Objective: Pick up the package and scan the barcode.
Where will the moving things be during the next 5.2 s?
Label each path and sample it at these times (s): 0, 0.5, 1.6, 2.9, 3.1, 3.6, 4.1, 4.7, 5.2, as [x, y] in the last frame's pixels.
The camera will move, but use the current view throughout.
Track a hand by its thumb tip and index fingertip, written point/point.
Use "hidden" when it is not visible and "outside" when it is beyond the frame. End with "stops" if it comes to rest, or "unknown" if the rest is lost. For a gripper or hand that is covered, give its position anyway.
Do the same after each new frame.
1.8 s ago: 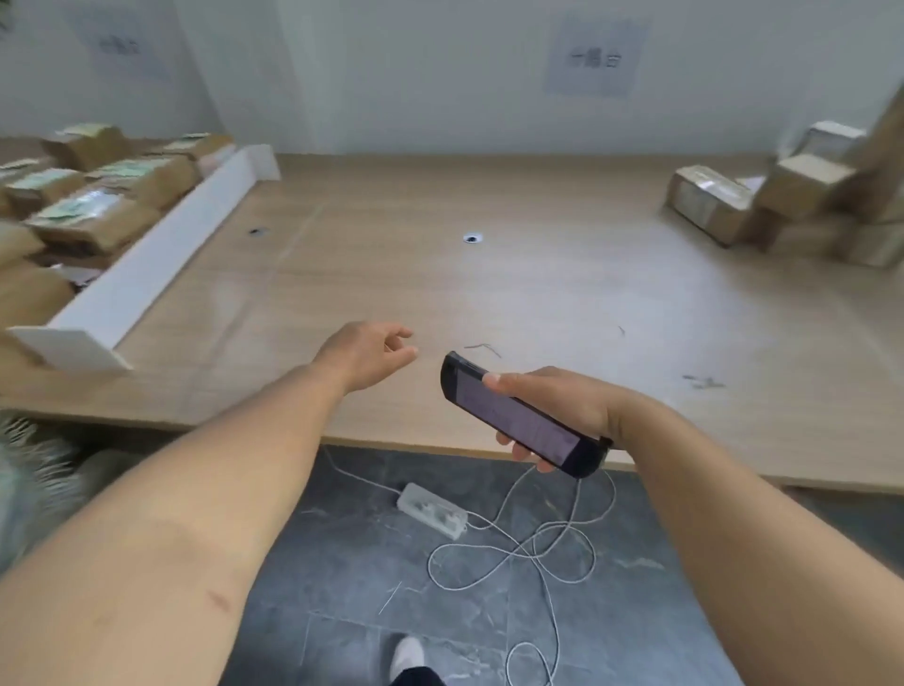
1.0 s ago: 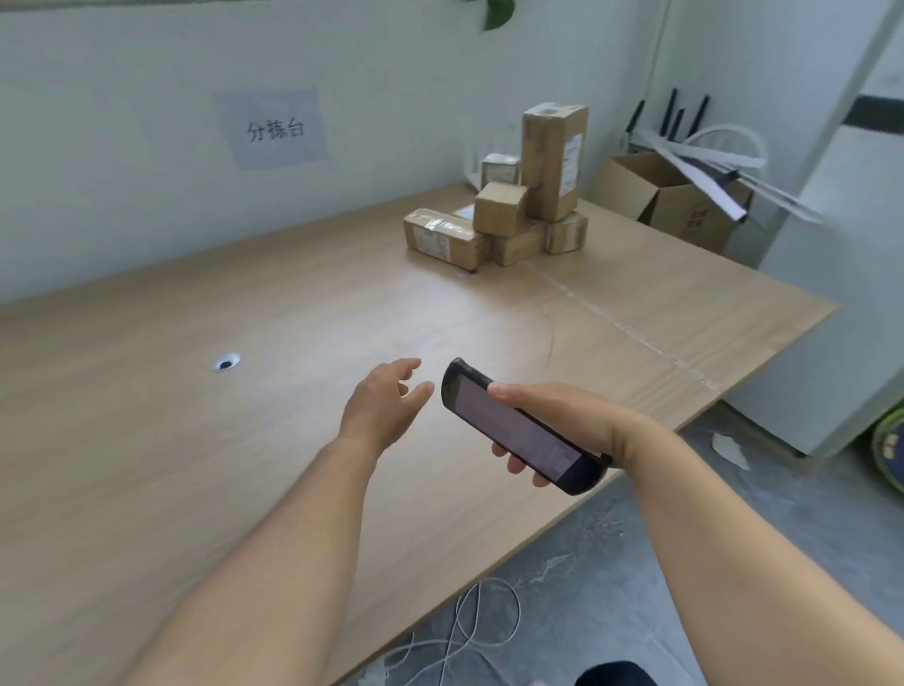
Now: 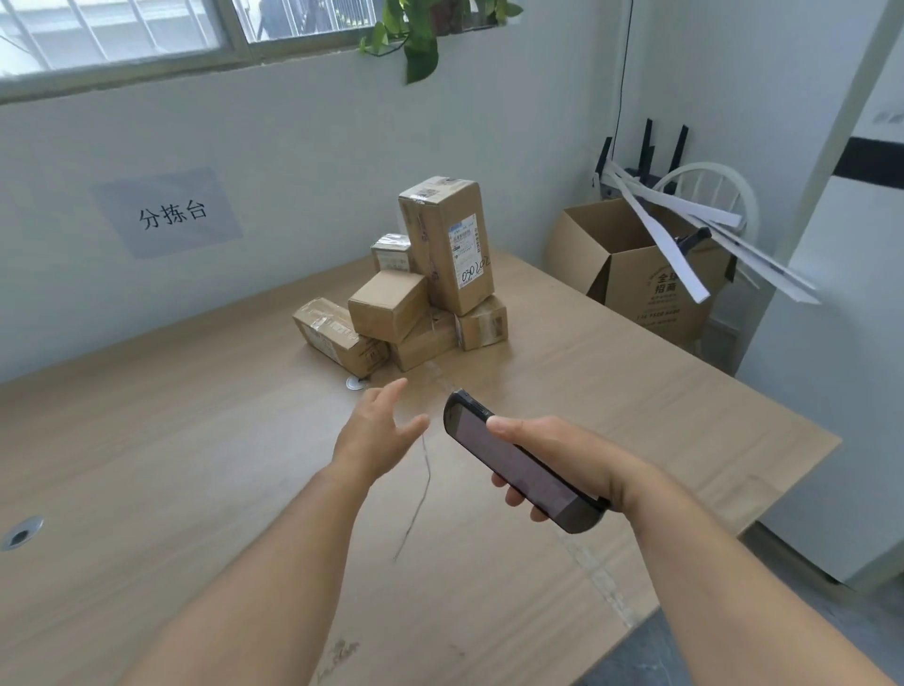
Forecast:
black handheld barcode scanner: [523, 463] [481, 372] [474, 458] [454, 542] [445, 546] [432, 550] [429, 570] [405, 564] outside
small cardboard box with white label: [388, 306] [392, 299] [366, 480] [295, 515] [284, 513] [279, 511] [280, 504] [235, 560] outside
left hand: [424, 407]/[399, 369] [408, 318]/[371, 282] [369, 490]/[338, 484] [268, 551]/[246, 509] [258, 548]/[237, 505] [249, 542]/[228, 501] [247, 535]/[229, 493] [217, 614]/[185, 574] outside
right hand: [487, 423]/[484, 459] [455, 342]/[457, 379] [440, 440]/[445, 473] [408, 527]/[429, 553] [399, 538]/[421, 560] [386, 549]/[411, 571] [381, 573]/[412, 591] [359, 581]/[383, 589] outside

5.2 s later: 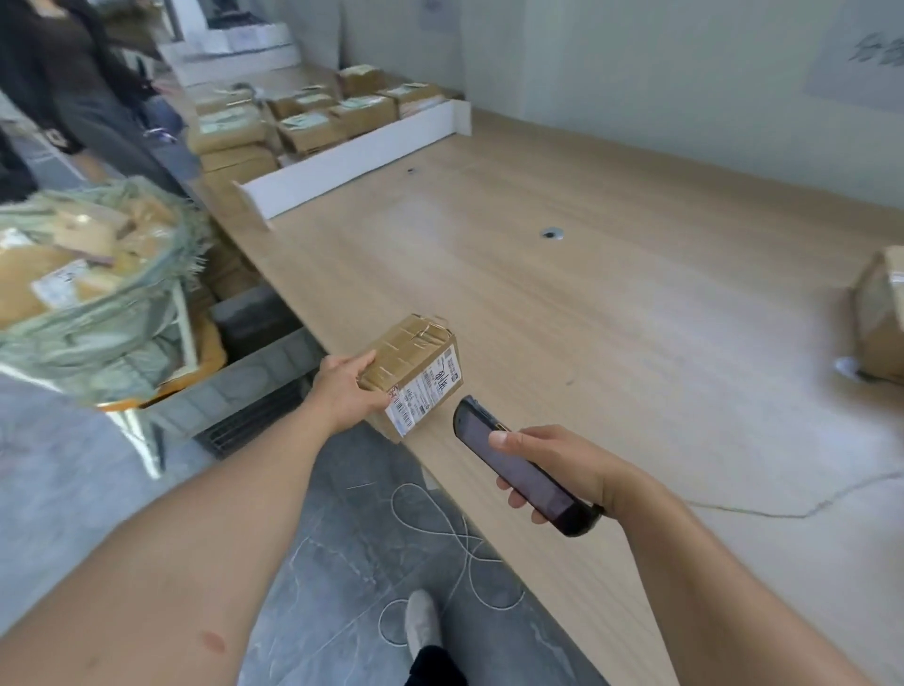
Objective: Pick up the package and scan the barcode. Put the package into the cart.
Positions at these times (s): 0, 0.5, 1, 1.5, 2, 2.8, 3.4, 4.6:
black handheld barcode scanner: [523, 467] [306, 369] [136, 322] [66, 247] [24, 235] outside [57, 240] [373, 340]
small cardboard box with white label: [411, 375] [225, 319] [33, 294] outside outside outside outside hidden
left hand: [387, 403]/[370, 355] [228, 352]/[211, 315] [38, 331]/[12, 304] outside outside outside [73, 226]/[82, 223] [462, 280]/[449, 287]
right hand: [486, 435]/[489, 460] [263, 352]/[301, 382] [81, 311]/[123, 335] [15, 235]/[57, 264] outside/[19, 251] outside/[2, 246] [14, 221]/[77, 255] [361, 294]/[401, 335]

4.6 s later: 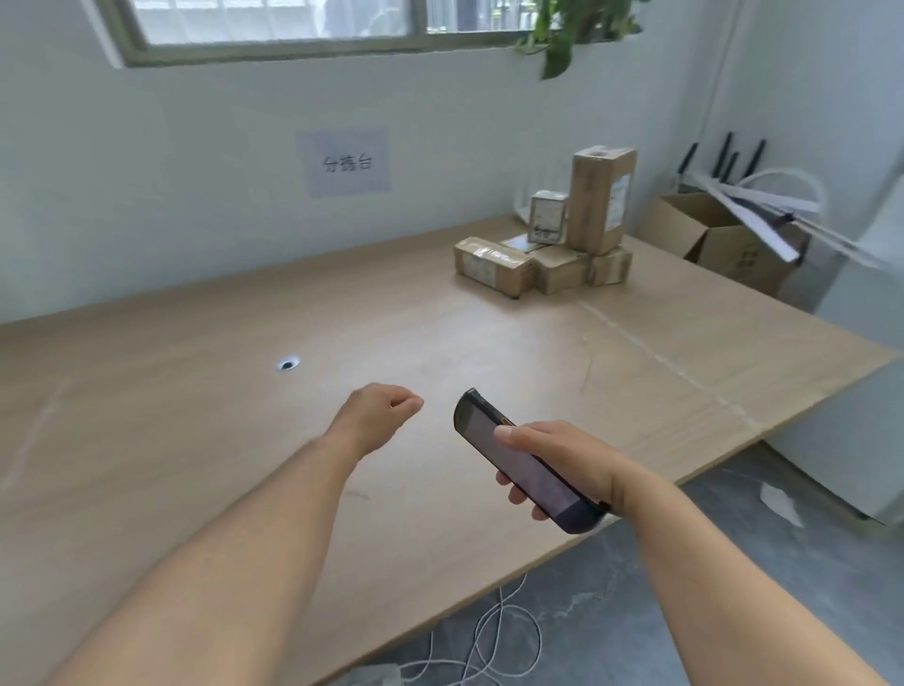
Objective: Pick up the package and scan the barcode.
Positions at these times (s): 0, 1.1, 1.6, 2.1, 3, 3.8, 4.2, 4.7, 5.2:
black handheld barcode scanner: [527, 463] [785, 297] [720, 239] [697, 233] [695, 249] [628, 335] [637, 361] [638, 371] [634, 377]
large cardboard box with purple-printed tape: [600, 198] [600, 198] [607, 195] [595, 209] [573, 235] [487, 361] [483, 362] [472, 349] [462, 376]
left hand: [422, 396]/[414, 415] [673, 254]/[658, 251] [640, 157]/[622, 144] [643, 153]/[612, 141] [605, 215]/[562, 178] [528, 367]/[464, 341] [517, 351]/[469, 328] [507, 350]/[458, 322] [504, 383]/[446, 355]
right hand: [500, 434]/[496, 455] [773, 269]/[743, 302] [710, 216]/[691, 251] [692, 212]/[672, 246] [687, 231]/[668, 261] [611, 322]/[605, 350] [614, 346]/[615, 374] [617, 360]/[617, 388] [609, 370]/[614, 391]

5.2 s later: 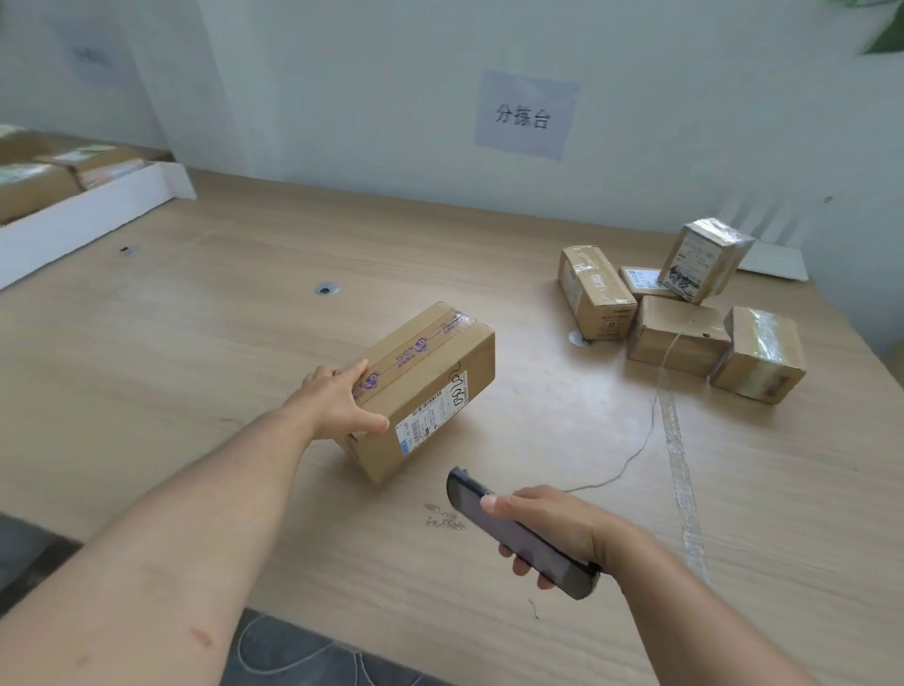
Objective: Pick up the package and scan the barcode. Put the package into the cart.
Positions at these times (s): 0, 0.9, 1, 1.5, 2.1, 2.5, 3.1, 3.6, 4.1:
black handheld barcode scanner: [520, 533] [172, 682] outside outside outside outside outside outside outside
large cardboard box with purple-printed tape: [415, 389] outside outside outside outside outside outside outside outside
left hand: [380, 423]/[359, 356] outside outside outside outside outside outside outside outside
right hand: [478, 499]/[490, 529] outside outside outside outside outside outside outside outside

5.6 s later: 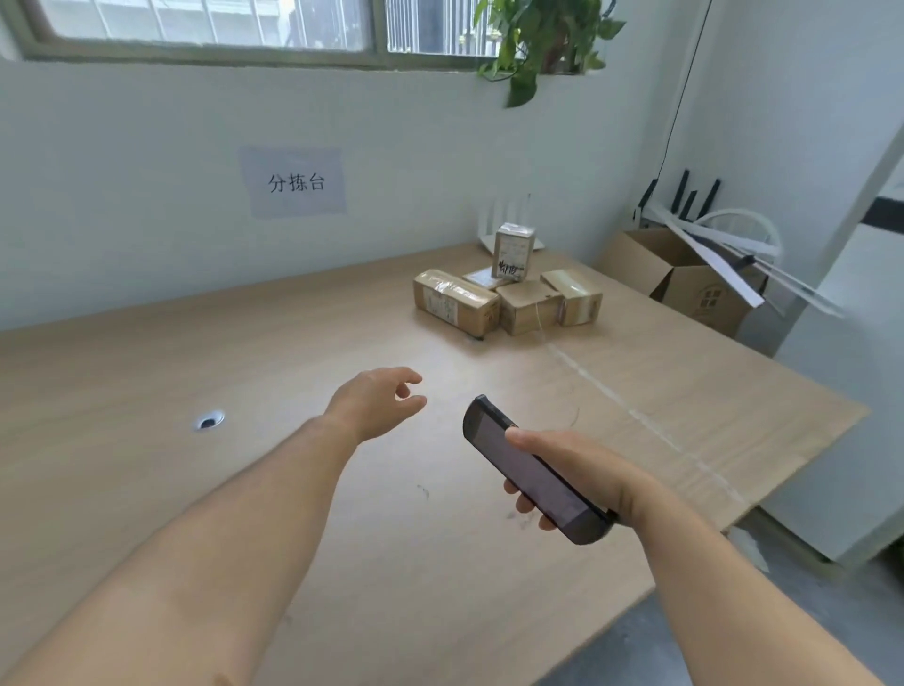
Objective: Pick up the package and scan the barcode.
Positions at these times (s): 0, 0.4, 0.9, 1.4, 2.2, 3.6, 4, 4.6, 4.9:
black handheld barcode scanner: [537, 470] [548, 393] [556, 324] [550, 319] [491, 383] [447, 506] [460, 503] [407, 509] [288, 645]
long narrow taped cardboard box: [456, 303] [456, 303] [456, 303] [455, 301] [369, 352] [285, 487] [285, 483] [214, 552] outside
left hand: [421, 393]/[419, 378] [455, 352]/[454, 338] [476, 309]/[483, 283] [476, 316]/[503, 285] [385, 381]/[347, 312] [244, 540]/[220, 479] [246, 536]/[219, 473] [186, 640]/[115, 581] outside
right hand: [507, 434]/[500, 463] [522, 363]/[519, 391] [540, 304]/[533, 331] [538, 300]/[530, 326] [467, 366]/[464, 394] [410, 483]/[422, 514] [424, 483]/[434, 515] [357, 496]/[372, 532] [209, 666]/outside

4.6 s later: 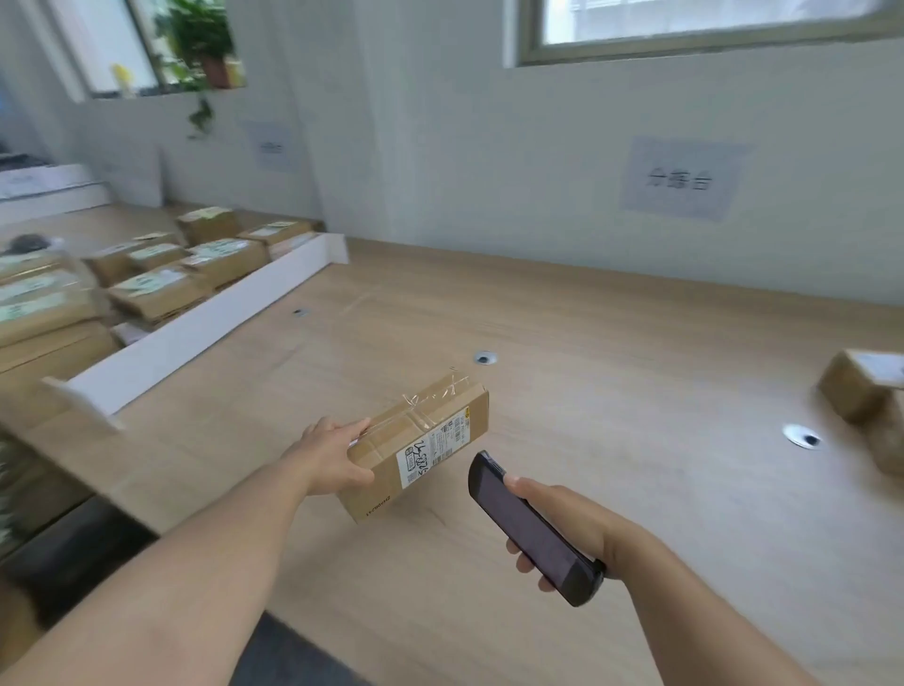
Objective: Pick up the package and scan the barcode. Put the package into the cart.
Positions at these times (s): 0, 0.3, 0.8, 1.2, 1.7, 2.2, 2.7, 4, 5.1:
black handheld barcode scanner: [534, 529] [391, 532] [16, 573] outside outside outside [105, 530] outside outside
long narrow taped cardboard box: [415, 443] [265, 483] outside outside outside outside outside hidden hidden
left hand: [363, 476]/[364, 416] [214, 533]/[200, 464] outside outside outside outside outside outside outside
right hand: [498, 481]/[497, 520] [347, 496]/[363, 537] outside outside outside outside [62, 495]/[91, 535] outside outside

